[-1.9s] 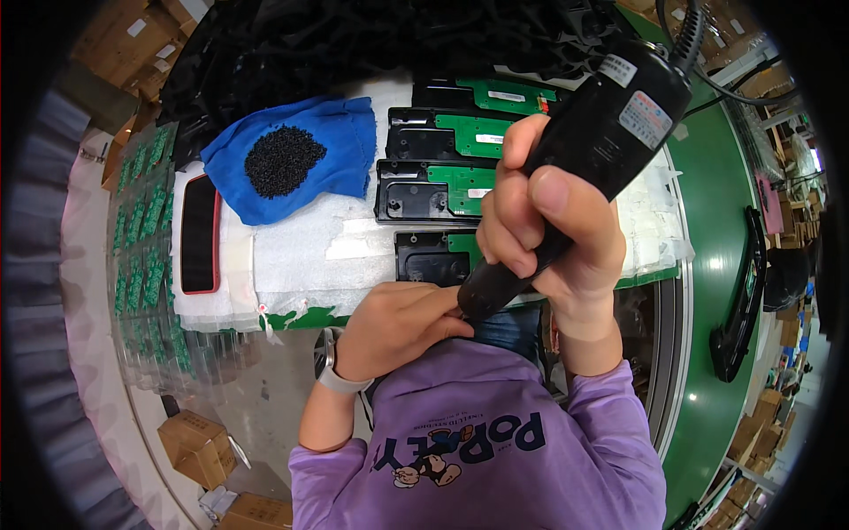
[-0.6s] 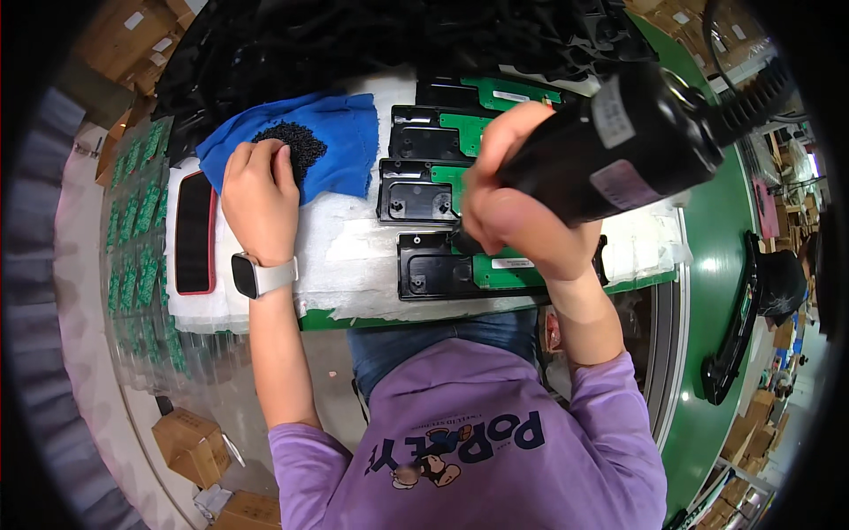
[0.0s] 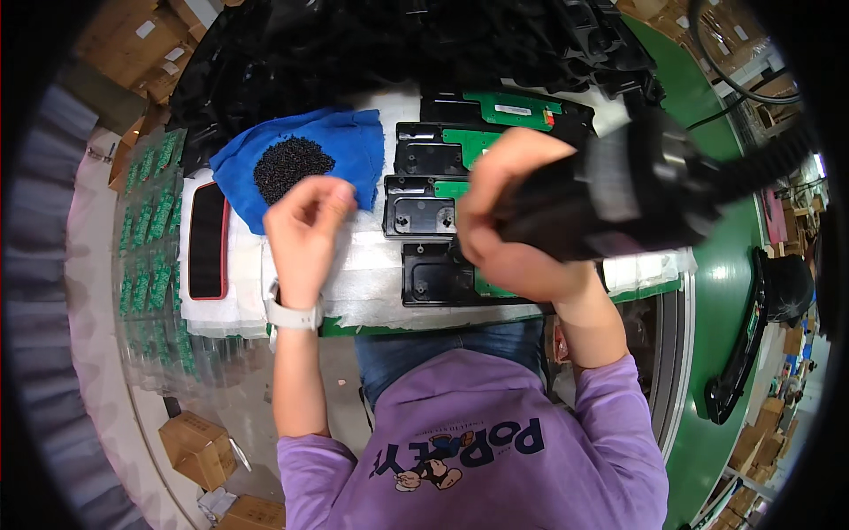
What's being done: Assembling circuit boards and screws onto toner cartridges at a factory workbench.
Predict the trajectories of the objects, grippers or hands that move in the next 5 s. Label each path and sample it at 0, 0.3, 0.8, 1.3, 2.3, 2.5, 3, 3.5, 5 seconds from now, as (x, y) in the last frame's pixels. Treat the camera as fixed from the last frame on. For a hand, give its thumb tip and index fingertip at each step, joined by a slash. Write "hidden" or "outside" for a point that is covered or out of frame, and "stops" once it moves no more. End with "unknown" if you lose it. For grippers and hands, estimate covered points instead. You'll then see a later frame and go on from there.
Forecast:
black electric screwdriver: (597, 201) (647, 233) (630, 247) (624, 249) (608, 293) (593, 282) (601, 290) (639, 266) (637, 295)
pinch of small black screws: (342, 193) (420, 262) (449, 278) hidden hidden hidden hidden (483, 301) hidden
left hand: (347, 188)/(350, 191) (412, 260)/(419, 254) (440, 287)/(442, 273) (435, 294)/(434, 270) (424, 257)/(416, 241) (420, 260)/(418, 247) (427, 263)/(429, 249) (464, 310)/(472, 295) (350, 172)/(349, 170)
right hand: (468, 256)/(485, 196) (735, 291)/(709, 170) (731, 286)/(687, 189) (724, 258)/(665, 180) (587, 370)/(584, 261) (575, 351)/(570, 252) (593, 357)/(581, 258) (738, 282)/(695, 214) (609, 368)/(603, 288)

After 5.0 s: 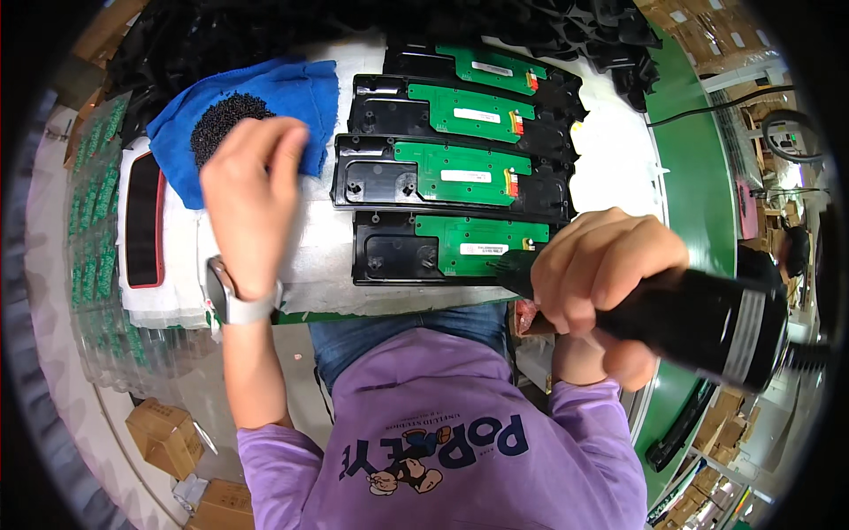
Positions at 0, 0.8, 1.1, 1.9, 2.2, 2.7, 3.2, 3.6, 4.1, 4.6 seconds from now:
black electric screwdriver: (657, 309) (676, 267) (673, 272) (663, 267) (662, 277) (665, 287) (682, 277) (690, 297) (680, 310) (690, 295)
left hand: (297, 132)/(296, 130) (441, 258)/(434, 246) (442, 259)/(437, 251) (446, 264)/(442, 253) (449, 268)/(444, 260) (447, 274)/(443, 263) (437, 254)/(437, 245) (432, 240)/(437, 229) stops
right hand: (615, 392)/(616, 295) (747, 348)/(739, 252) (731, 344)/(713, 246) (728, 321)/(691, 232) (713, 348)/(680, 244) (712, 344)/(675, 245) (720, 305)/(686, 228) (698, 335)/(681, 248) (637, 348)/(651, 276) (724, 331)/(704, 251)

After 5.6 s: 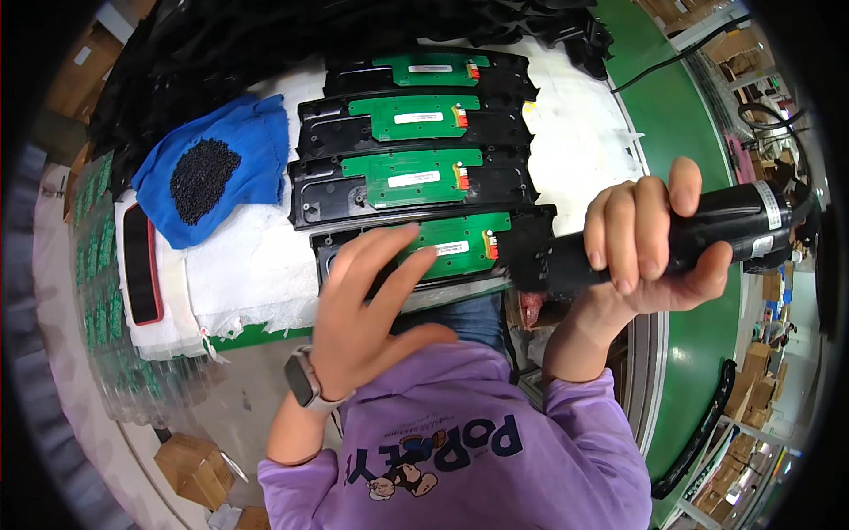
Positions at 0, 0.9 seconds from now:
black electric screwdriver: (657, 242) (655, 163)
left hand: (443, 326)/(431, 259) (407, 299)/(393, 250)
right hand: (732, 269)/(689, 193) (601, 177)/(595, 140)

